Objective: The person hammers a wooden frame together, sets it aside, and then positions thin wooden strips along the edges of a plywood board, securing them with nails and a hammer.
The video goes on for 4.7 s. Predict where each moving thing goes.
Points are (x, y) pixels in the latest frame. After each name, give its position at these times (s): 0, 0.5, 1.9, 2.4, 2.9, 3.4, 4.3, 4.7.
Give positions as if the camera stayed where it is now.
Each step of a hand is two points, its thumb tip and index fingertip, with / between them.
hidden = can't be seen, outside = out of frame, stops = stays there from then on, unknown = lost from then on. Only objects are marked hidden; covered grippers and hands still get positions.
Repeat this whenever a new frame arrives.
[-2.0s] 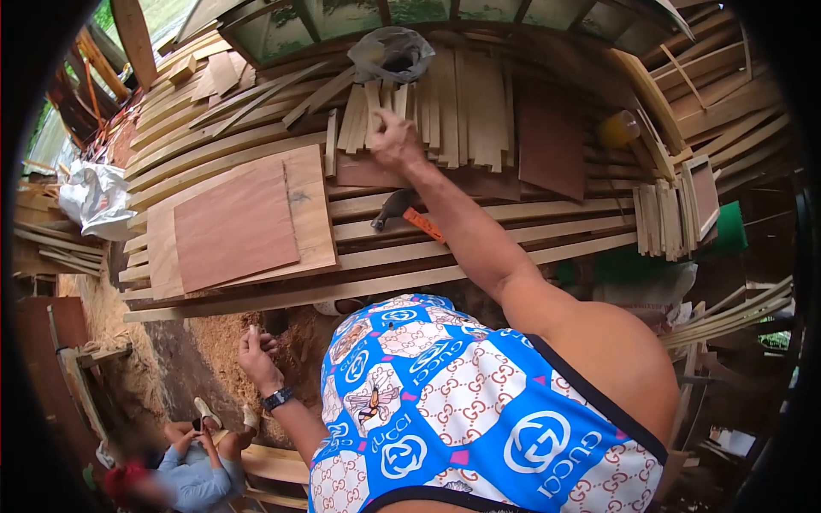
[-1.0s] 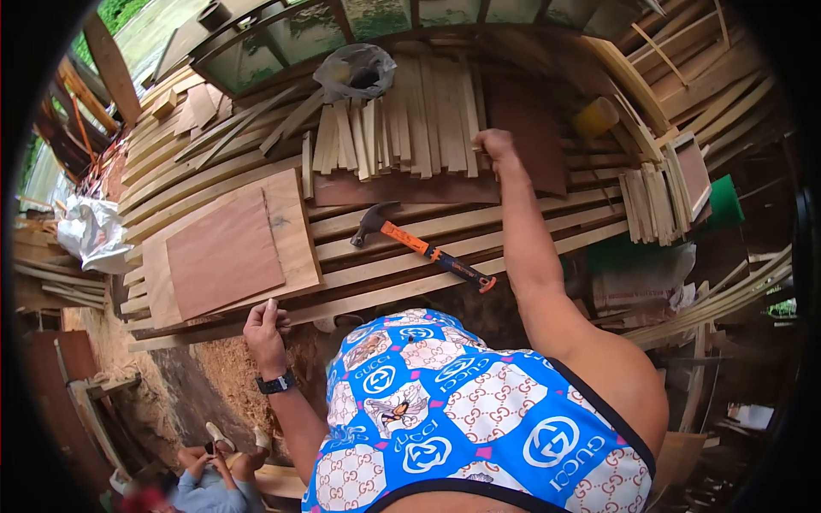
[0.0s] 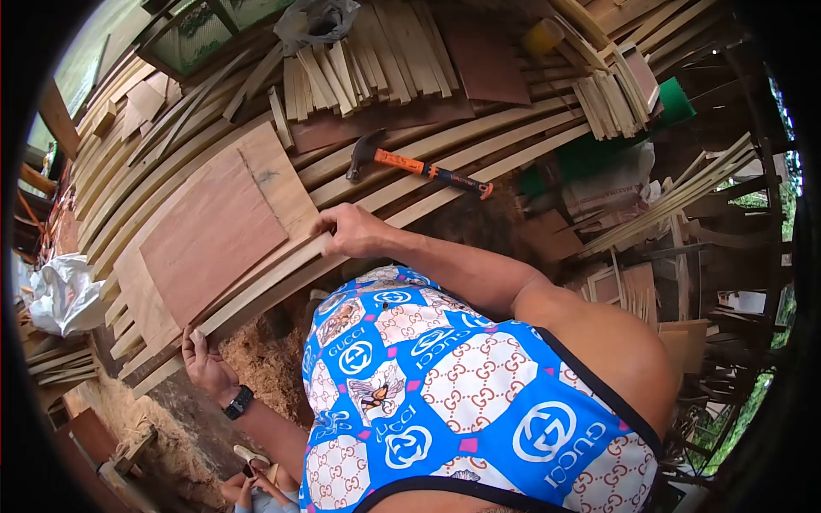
reddish plywood board: (212, 235) (212, 235) (212, 235) (212, 235) (227, 222) (230, 223) (232, 226) (223, 232)
thin pale wooden strip: (262, 282) (267, 260) (249, 259) (257, 257) (255, 260) (260, 263) (263, 266) (259, 270)
left hand: (193, 335)/(186, 325) (213, 307)/(197, 309) (217, 291)/(208, 288) (203, 294)/(209, 292) (199, 302)/(208, 302) (201, 306)/(211, 305) (210, 309)/(216, 306) (220, 308)/(207, 303)
right hand: (327, 250)/(315, 234) (337, 230)/(339, 210) (325, 203)/(337, 192) (329, 198)/(338, 182) (341, 199)/(338, 189) (347, 202)/(340, 194) stops

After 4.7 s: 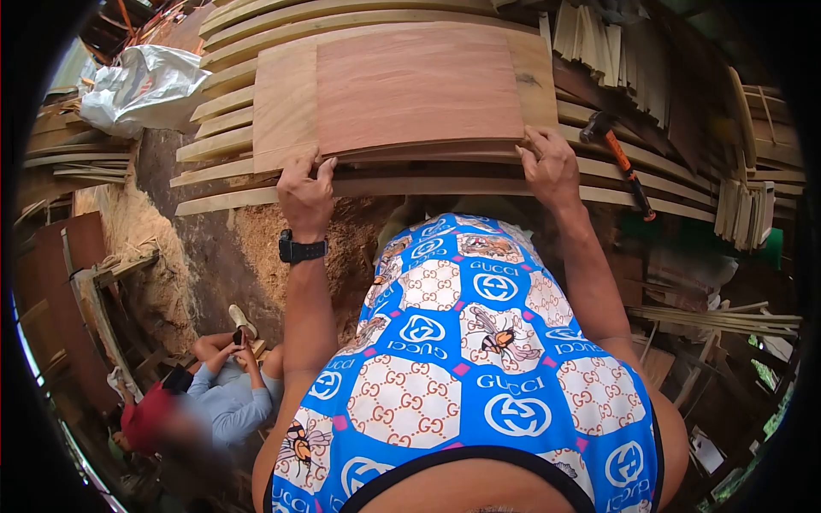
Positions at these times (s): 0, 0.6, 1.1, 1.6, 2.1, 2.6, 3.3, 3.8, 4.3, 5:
reddish plywood board: (418, 85) (422, 83) (423, 83) (422, 82) (411, 80) (418, 2) (406, 72) (402, 75) stops
thin pale wooden strip: (425, 149) (426, 145) (421, 142) (416, 139) (410, 136) (410, 136) hidden hidden hidden hidden
left hand: (329, 159)/(317, 146) (333, 155)/(324, 146) (330, 152)/(323, 147) (329, 149)/(322, 148) (321, 109)/(307, 110) (275, 49)/(290, 40) (320, 84)/(313, 77) (319, 94)/(309, 82) (328, 142)/(312, 145) (328, 139)/(320, 146)
right hand: (526, 146)/(527, 127) (521, 140)/(527, 136) (516, 136)/(522, 138) (516, 131)/(522, 130) (510, 92)/(516, 98) (567, 24)/(543, 23) (507, 56)/(490, 57) (487, 64)/(495, 58) (512, 107)/(517, 98) (509, 112)/(509, 100)

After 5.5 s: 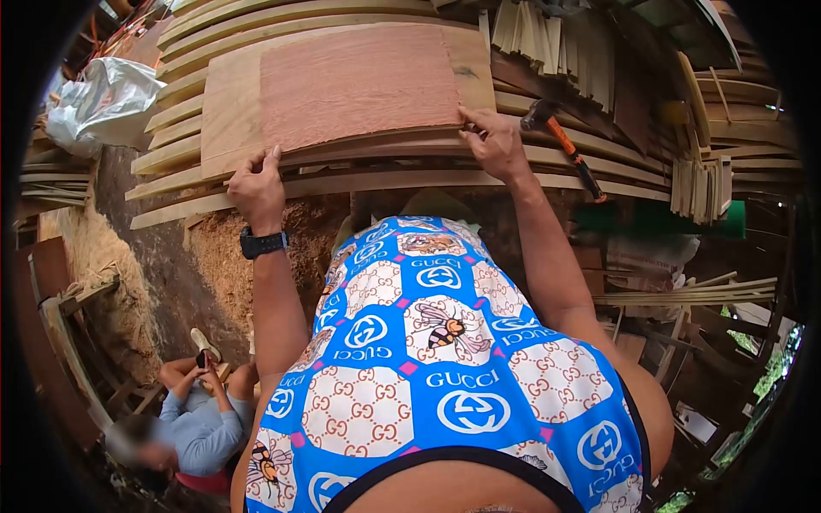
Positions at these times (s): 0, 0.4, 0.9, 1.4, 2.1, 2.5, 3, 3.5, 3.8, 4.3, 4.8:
reddish plywood board: (359, 85) (361, 85) (358, 83) (294, 88) stops
bunch of small dark nails: hidden hidden hidden hidden hidden hidden hidden hidden hidden outside (340, 58)
left hand: (275, 147)/(266, 153) (272, 156)/(264, 151) (265, 156)/(257, 161) (246, 169)/(236, 158) (330, 246)/(318, 245) (365, 271)/(357, 274) (378, 254)/(369, 252) (384, 260)/(376, 262) (373, 251)/(363, 250) (345, 236)/(336, 233) (349, 257)/(341, 260)
right hand: (466, 131)/(462, 109) (463, 129)/(457, 114) (461, 125)/(454, 114) (468, 115)/(463, 96) outside outside outside outside outside outside (336, 46)/(328, 51)

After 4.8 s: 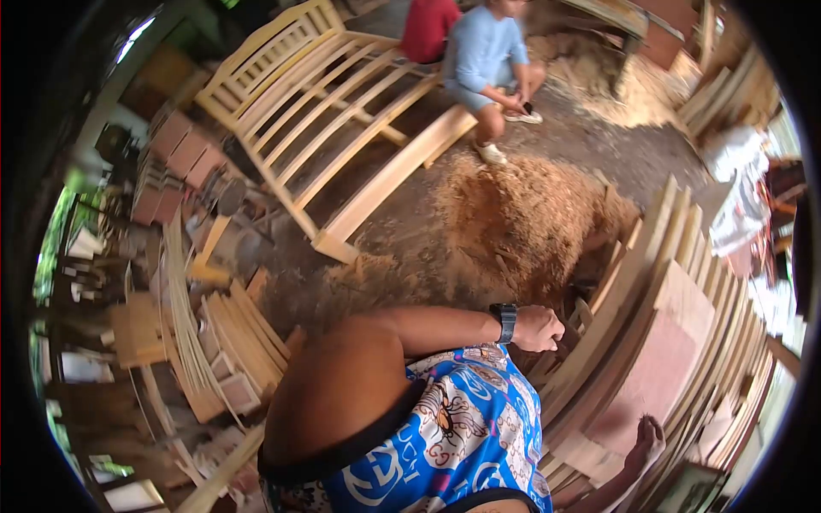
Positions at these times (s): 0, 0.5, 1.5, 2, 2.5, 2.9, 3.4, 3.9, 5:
claw hammer with orange and black handle: outside outside outside outside (498, 510) outside (634, 460) (645, 436) (681, 381)
bunch of small dark nails: (645, 423) (649, 412) (662, 415) stops
left hand: (553, 348)/(552, 339) (505, 348)/(504, 341) (574, 381)/(578, 374) (673, 403)/(673, 395) (689, 381)/(688, 375) (677, 284)/(678, 282) (671, 307)/(671, 308) (669, 312)/(668, 313) (666, 323)/(668, 321)
right hand: (650, 423)/(650, 416) (655, 409)/(655, 405) (667, 436)/(669, 430) (529, 510)/(530, 509) (497, 506)/(496, 509) outside (611, 465)/(619, 455) (627, 435)/(632, 428) (658, 389)/(681, 365)

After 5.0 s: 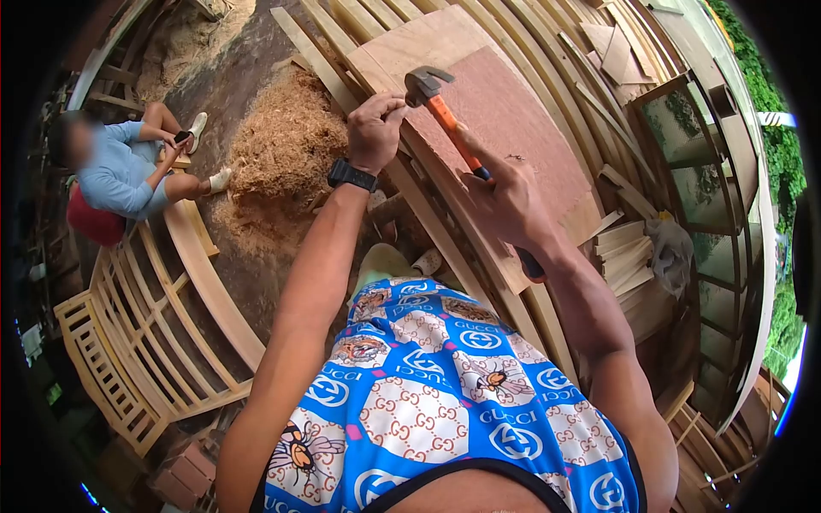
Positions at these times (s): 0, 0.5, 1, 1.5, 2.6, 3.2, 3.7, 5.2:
claw hammer with orange and black handle: (472, 164) (471, 194) (476, 203) (477, 177) (483, 171) (484, 174) (489, 171) (559, 322)
left hand: (404, 108)/(402, 103) (407, 107)/(401, 100) (420, 122)/(398, 105) (425, 128)/(409, 113) (433, 124)/(415, 109) (434, 124)/(417, 111) (432, 123)/(407, 108) (483, 194)/(484, 195)
right hand: (472, 180)/(459, 130) (476, 211)/(469, 165) (482, 217)/(477, 172) (486, 198)/(481, 145) (489, 184)/(482, 145) (482, 183)/(475, 148) (484, 178)/(487, 139) (536, 317)/(565, 291)

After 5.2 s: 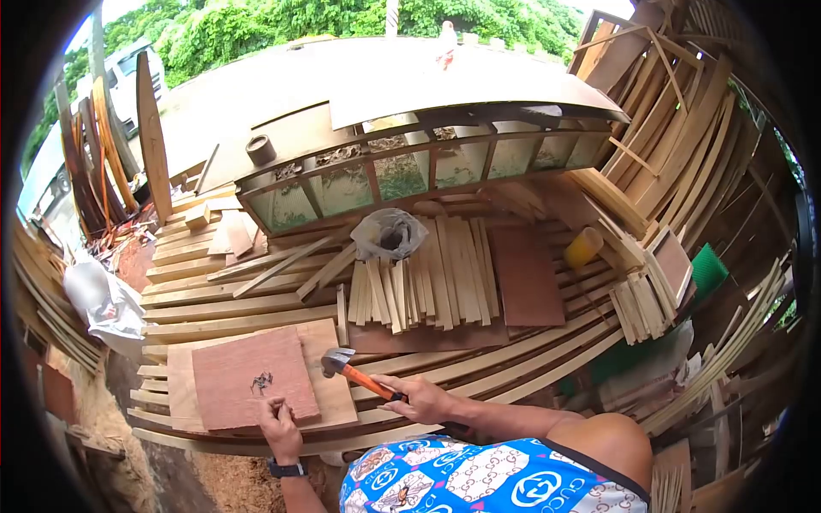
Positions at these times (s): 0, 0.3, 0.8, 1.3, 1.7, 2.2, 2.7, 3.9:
claw hammer with orange and black handle: (389, 392) (391, 389) (376, 386) (369, 391) (369, 391) (369, 391) (379, 392) (349, 427)
left hand: (283, 405)/(285, 405) (291, 423)/(288, 415) (299, 427)/(296, 420) (307, 420)/(308, 420) (309, 422)/(307, 420) (295, 419)/(292, 418) (300, 413)/(298, 410) (304, 414)/(302, 413)
right hand: (385, 407)/(372, 374) (392, 406)/(380, 389) (377, 390)/(364, 370) (316, 400)/(312, 404) (318, 406)/(314, 407) (345, 399)/(339, 392) (384, 406)/(385, 397) (369, 435)/(345, 410)

